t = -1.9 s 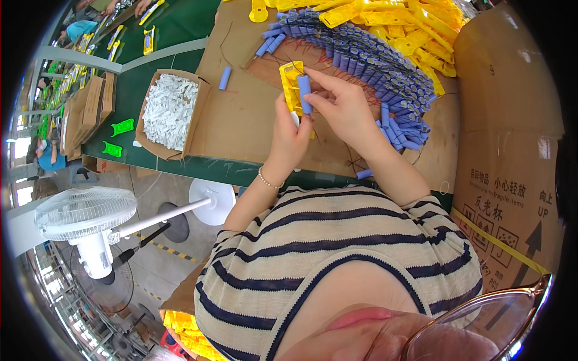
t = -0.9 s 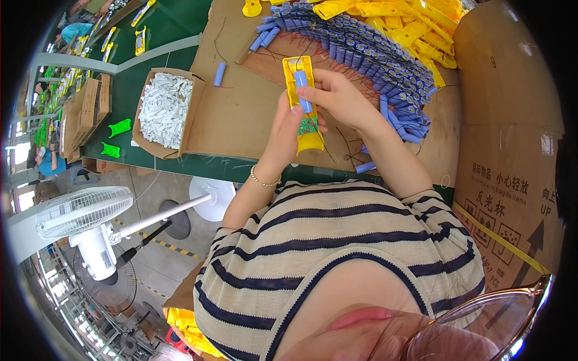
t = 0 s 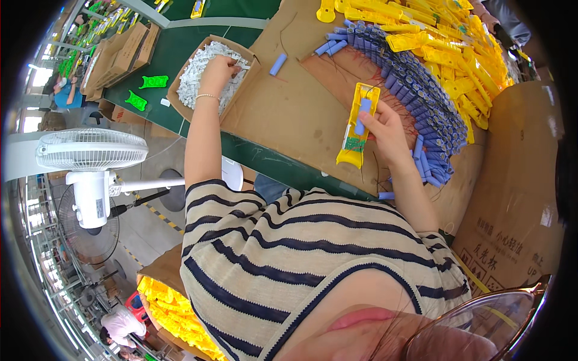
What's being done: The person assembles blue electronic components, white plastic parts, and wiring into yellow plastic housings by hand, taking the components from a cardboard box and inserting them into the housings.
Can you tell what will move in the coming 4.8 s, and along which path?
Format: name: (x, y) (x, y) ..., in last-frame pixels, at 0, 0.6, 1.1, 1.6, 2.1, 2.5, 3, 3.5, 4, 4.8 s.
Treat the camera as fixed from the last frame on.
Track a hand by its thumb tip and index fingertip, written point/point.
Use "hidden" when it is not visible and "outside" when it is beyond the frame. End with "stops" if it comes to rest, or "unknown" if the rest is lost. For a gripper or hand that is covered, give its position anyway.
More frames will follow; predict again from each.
yellow plastic housing: (358, 125) (370, 124) (377, 124) (377, 122) (371, 128) (367, 159) outside outside stops
blue battery with wires: (362, 116) (373, 119) (377, 125) (376, 122) (367, 125) (359, 148) outside outside stops
small white plastic strip: hidden (257, 45) (338, 78) (358, 94) (363, 100) hidden hidden hidden hidden hidden
yellow plastic housing: hidden hidden hidden hidden hidden hidden hidden hidden outside (333, 41)
left hand: (238, 67)/(235, 66) (251, 50)/(254, 46) (322, 78)/(327, 71) (345, 97)/(344, 90) (353, 100)/(351, 93) (351, 113)/(353, 101) (233, 9)/(234, 10) (216, 7)/(202, 4) (299, 35)/(303, 9) (328, 55)/(332, 21)
right hand: (361, 114)/(358, 104) (370, 117)/(368, 105) (369, 131)/(373, 108) (363, 129)/(373, 106) (357, 136)/(365, 112) (350, 149)/(346, 135) (439, 135)/(434, 120) (438, 18)/(435, 13) (441, 18)/(440, 7) (387, 151)/(382, 133)

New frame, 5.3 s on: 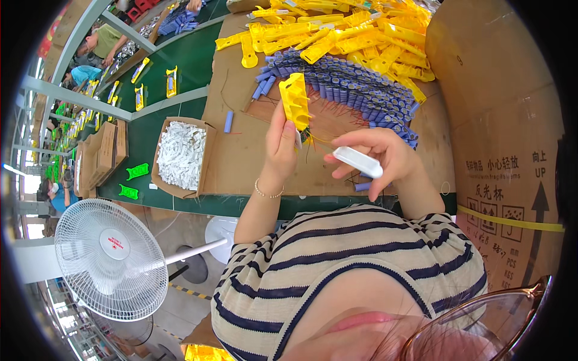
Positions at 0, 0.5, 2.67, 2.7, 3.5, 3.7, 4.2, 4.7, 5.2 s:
yellow plastic housing: (295, 105) (322, 120) (311, 115) (311, 115) (265, 143) (239, 164) (225, 173) (273, 136) (286, 130)
blue battery with wires: (228, 121) (228, 121) (228, 121) (228, 121) (228, 121) (228, 121) (230, 121) (282, 136) (293, 132)
white wired lamp module: (359, 162) (337, 116) hidden hidden hidden hidden hidden hidden hidden
left hand: (289, 121)/(292, 94) (314, 137)/(318, 112) (318, 139)/(306, 110) (318, 139)/(306, 110) (270, 147)/(263, 133) (245, 166)/(235, 154) (235, 177)/(222, 167) (289, 151)/(272, 132) (301, 147)/(286, 127)
right hand: (368, 199)/(338, 149) (350, 117)/(340, 130) (326, 123)/(328, 120) (326, 123)/(327, 119) (283, 164)/(279, 161) (258, 175)/(256, 173) (230, 123)/(238, 117) (286, 142)/(283, 134) (296, 139)/(296, 128)

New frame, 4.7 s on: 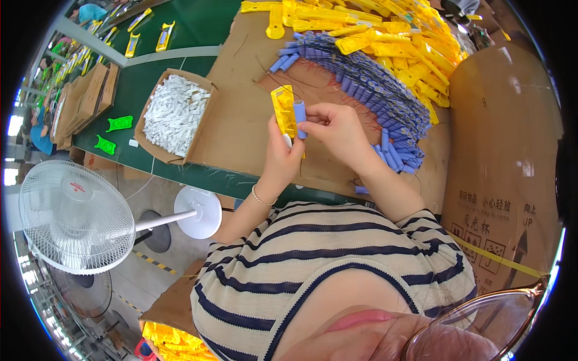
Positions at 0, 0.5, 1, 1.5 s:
yellow plastic housing: (286, 116) (302, 113) (315, 130) (311, 140)
blue battery with wires: (301, 119) (313, 118) (316, 120) (313, 134)
left hand: (300, 136)/(285, 112) (313, 135)/(304, 110) (316, 128)/(318, 115) (316, 149)/(312, 135)
right hand: (304, 126)/(301, 117) (315, 126)/(317, 115) (309, 118)/(307, 111) (306, 133)/(306, 123)

